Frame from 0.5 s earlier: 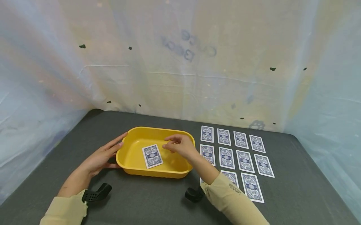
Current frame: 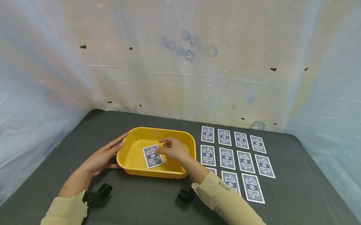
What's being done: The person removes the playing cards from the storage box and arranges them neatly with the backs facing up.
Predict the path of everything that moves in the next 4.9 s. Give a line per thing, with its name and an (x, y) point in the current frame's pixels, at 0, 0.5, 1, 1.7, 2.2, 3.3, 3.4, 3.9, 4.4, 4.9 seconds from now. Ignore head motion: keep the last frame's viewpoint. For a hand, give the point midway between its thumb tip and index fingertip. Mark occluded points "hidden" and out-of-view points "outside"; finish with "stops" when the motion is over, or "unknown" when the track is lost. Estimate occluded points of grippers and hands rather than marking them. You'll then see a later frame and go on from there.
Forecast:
blue-backed playing card: (153, 157) (153, 157) (153, 156) (153, 155) (154, 156) (162, 151) (163, 151) (173, 152) (183, 153) (191, 155)
right hand: (154, 148) (150, 148) (150, 153) (150, 155) (151, 154) (160, 148) (162, 147) (171, 148) (182, 149) (189, 152)

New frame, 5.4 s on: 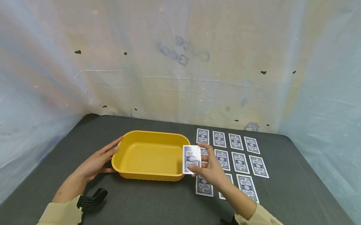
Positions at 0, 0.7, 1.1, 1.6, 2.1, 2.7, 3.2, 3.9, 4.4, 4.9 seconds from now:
blue-backed playing card: (192, 159) (203, 163) (210, 167) (218, 168) (227, 170) (240, 172) (246, 175) (259, 182) (268, 187) (269, 190)
right hand: (190, 156) (203, 160) (210, 162) (218, 164) (227, 166) (240, 170) (247, 171) (260, 176) (267, 179) (269, 182)

